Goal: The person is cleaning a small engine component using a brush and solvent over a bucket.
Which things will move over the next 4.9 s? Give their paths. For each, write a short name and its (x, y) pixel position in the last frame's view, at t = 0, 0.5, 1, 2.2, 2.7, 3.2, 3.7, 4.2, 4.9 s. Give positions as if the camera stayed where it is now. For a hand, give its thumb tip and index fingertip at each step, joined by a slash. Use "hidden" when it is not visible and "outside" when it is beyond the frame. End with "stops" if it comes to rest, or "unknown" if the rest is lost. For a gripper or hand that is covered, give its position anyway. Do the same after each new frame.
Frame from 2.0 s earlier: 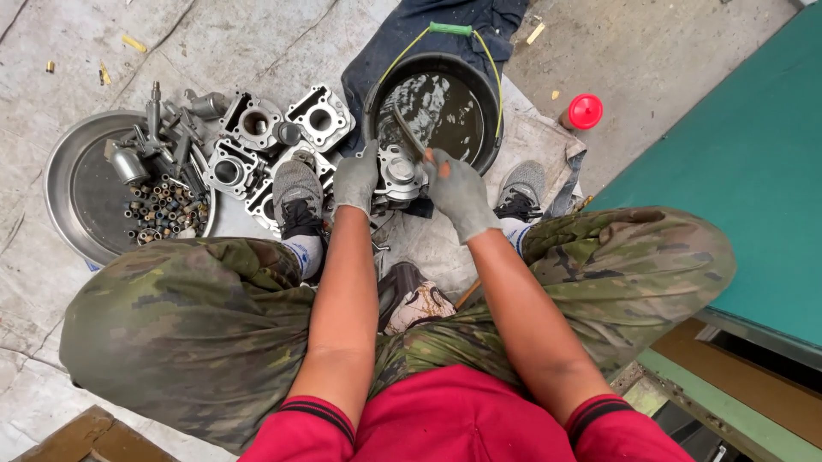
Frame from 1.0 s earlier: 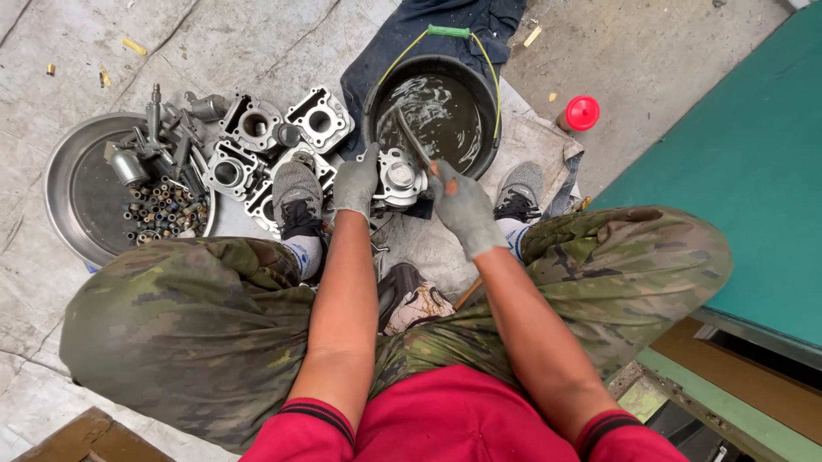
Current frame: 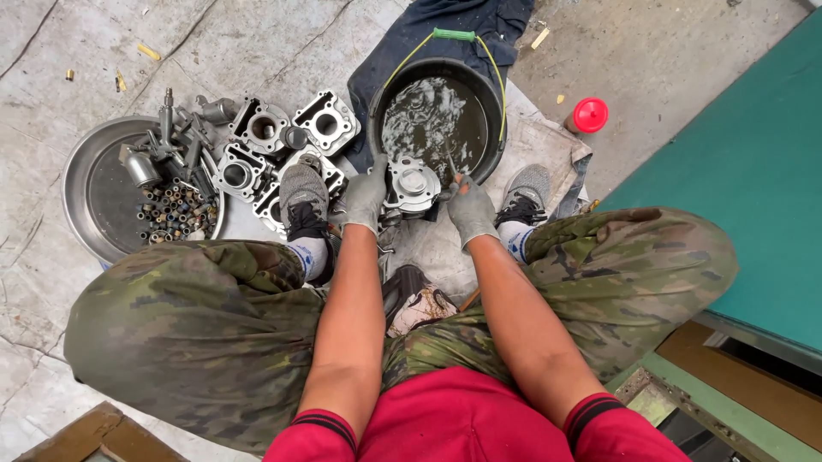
silver engine cylinder block: (411, 185) (400, 175) stops
long-handled cleaning brush: (452, 164) (437, 142) (420, 152) (414, 153) (414, 143) (418, 166) (447, 161) (419, 151) (416, 162)
left hand: (391, 157)/(377, 186) (378, 142)/(362, 168) (380, 141)/(364, 170) (379, 144)/(364, 168) stops
right hand: (456, 184)/(458, 179) (450, 179)/(459, 166) (429, 196)/(433, 180) (424, 185)/(424, 182) (423, 182)/(427, 180) (434, 196)/(439, 204) (450, 190)/(455, 183) (433, 194)/(440, 174) (431, 209)/(434, 188)

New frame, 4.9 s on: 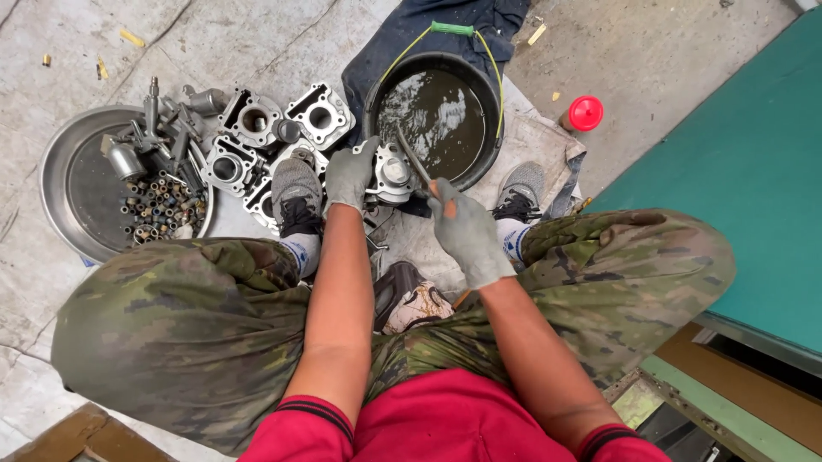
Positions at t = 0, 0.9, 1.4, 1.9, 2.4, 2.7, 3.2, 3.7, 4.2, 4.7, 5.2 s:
long-handled cleaning brush: (414, 157) (409, 153) (415, 132) (421, 148) (422, 160) (424, 137) (414, 146) (410, 136) (416, 156) (450, 157) (427, 144)
right hand: (429, 205)/(432, 184) (422, 197)/(427, 175) (424, 170)/(429, 154) (427, 192)/(433, 172) (433, 203)/(442, 182) (436, 188)/(447, 165) (424, 193)/(431, 170) (426, 176)/(432, 156) (427, 200)/(433, 180) (454, 180)/(454, 176) (441, 190)/(447, 173)

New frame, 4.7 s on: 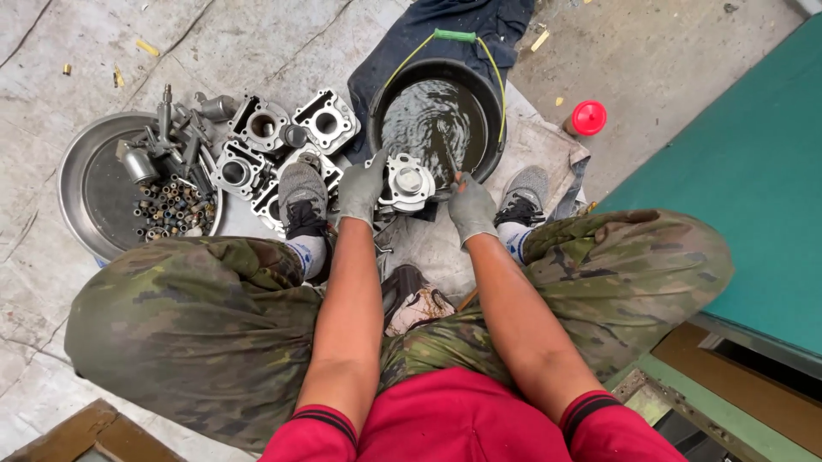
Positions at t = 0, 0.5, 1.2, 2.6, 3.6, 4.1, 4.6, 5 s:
long-handled cleaning brush: (452, 162) (429, 148) (415, 152) (409, 143) (418, 167) (425, 158) (431, 154) (427, 151)
right hand: (456, 184)/(457, 180) (442, 194)/(448, 178) (423, 199)/(426, 179) (420, 190)/(424, 168) (422, 212)/(427, 196) (437, 197)/(442, 183) (426, 182)/(437, 179) (409, 178)/(432, 175)

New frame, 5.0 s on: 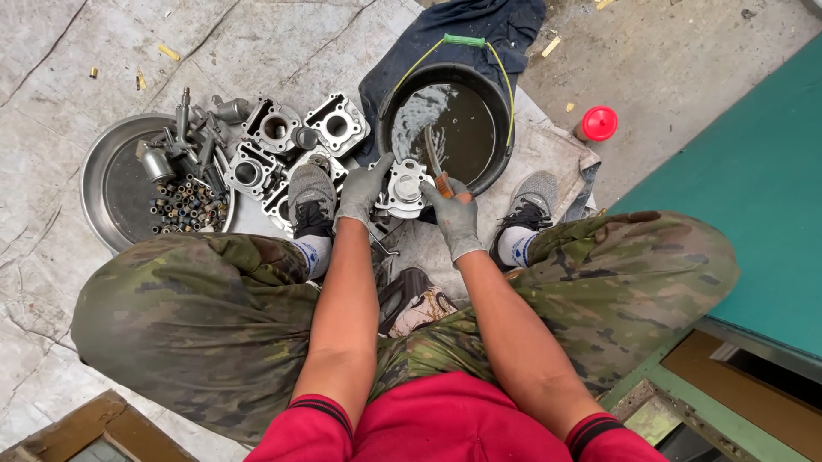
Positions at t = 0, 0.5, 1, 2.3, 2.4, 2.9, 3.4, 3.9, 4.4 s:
long-handled cleaning brush: (434, 157) (431, 159) (429, 161) (423, 160) (425, 160) (430, 165) (467, 157) (450, 159) (420, 149)
left hand: (395, 158)/(379, 182) (386, 163)/(375, 171) (399, 158)/(385, 162) (393, 181)/(353, 194) (395, 178)/(364, 192) (397, 161)/(355, 165) (404, 159)/(378, 158) (389, 161)/(375, 160) (389, 163)/(378, 159)
right hand: (416, 184)/(439, 181) (423, 181)/(438, 181) (413, 182)/(435, 186) (414, 179)/(432, 183) (414, 178)/(432, 183) (421, 186)/(434, 197) (466, 188)/(474, 181) (458, 187)/(466, 182) (422, 201)/(432, 181)

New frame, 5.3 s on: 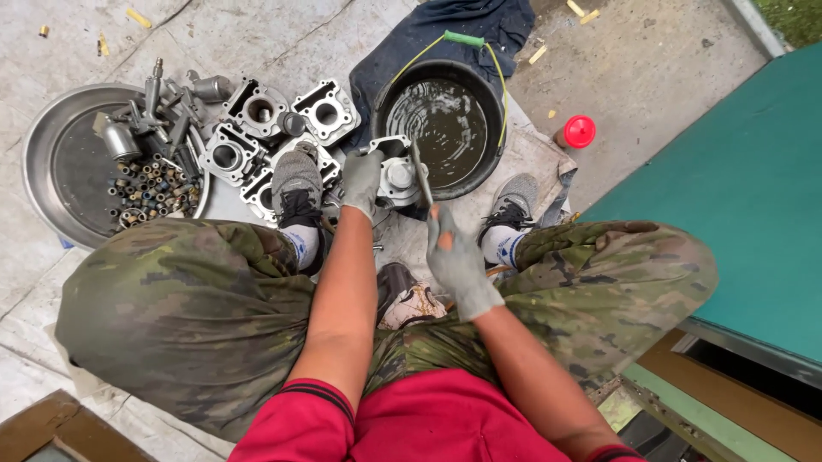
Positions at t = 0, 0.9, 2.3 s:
long-handled cleaning brush: (421, 173) (419, 161) (416, 145)
right hand: (416, 221)/(424, 210) (429, 203)/(434, 196) (416, 190)/(422, 181)

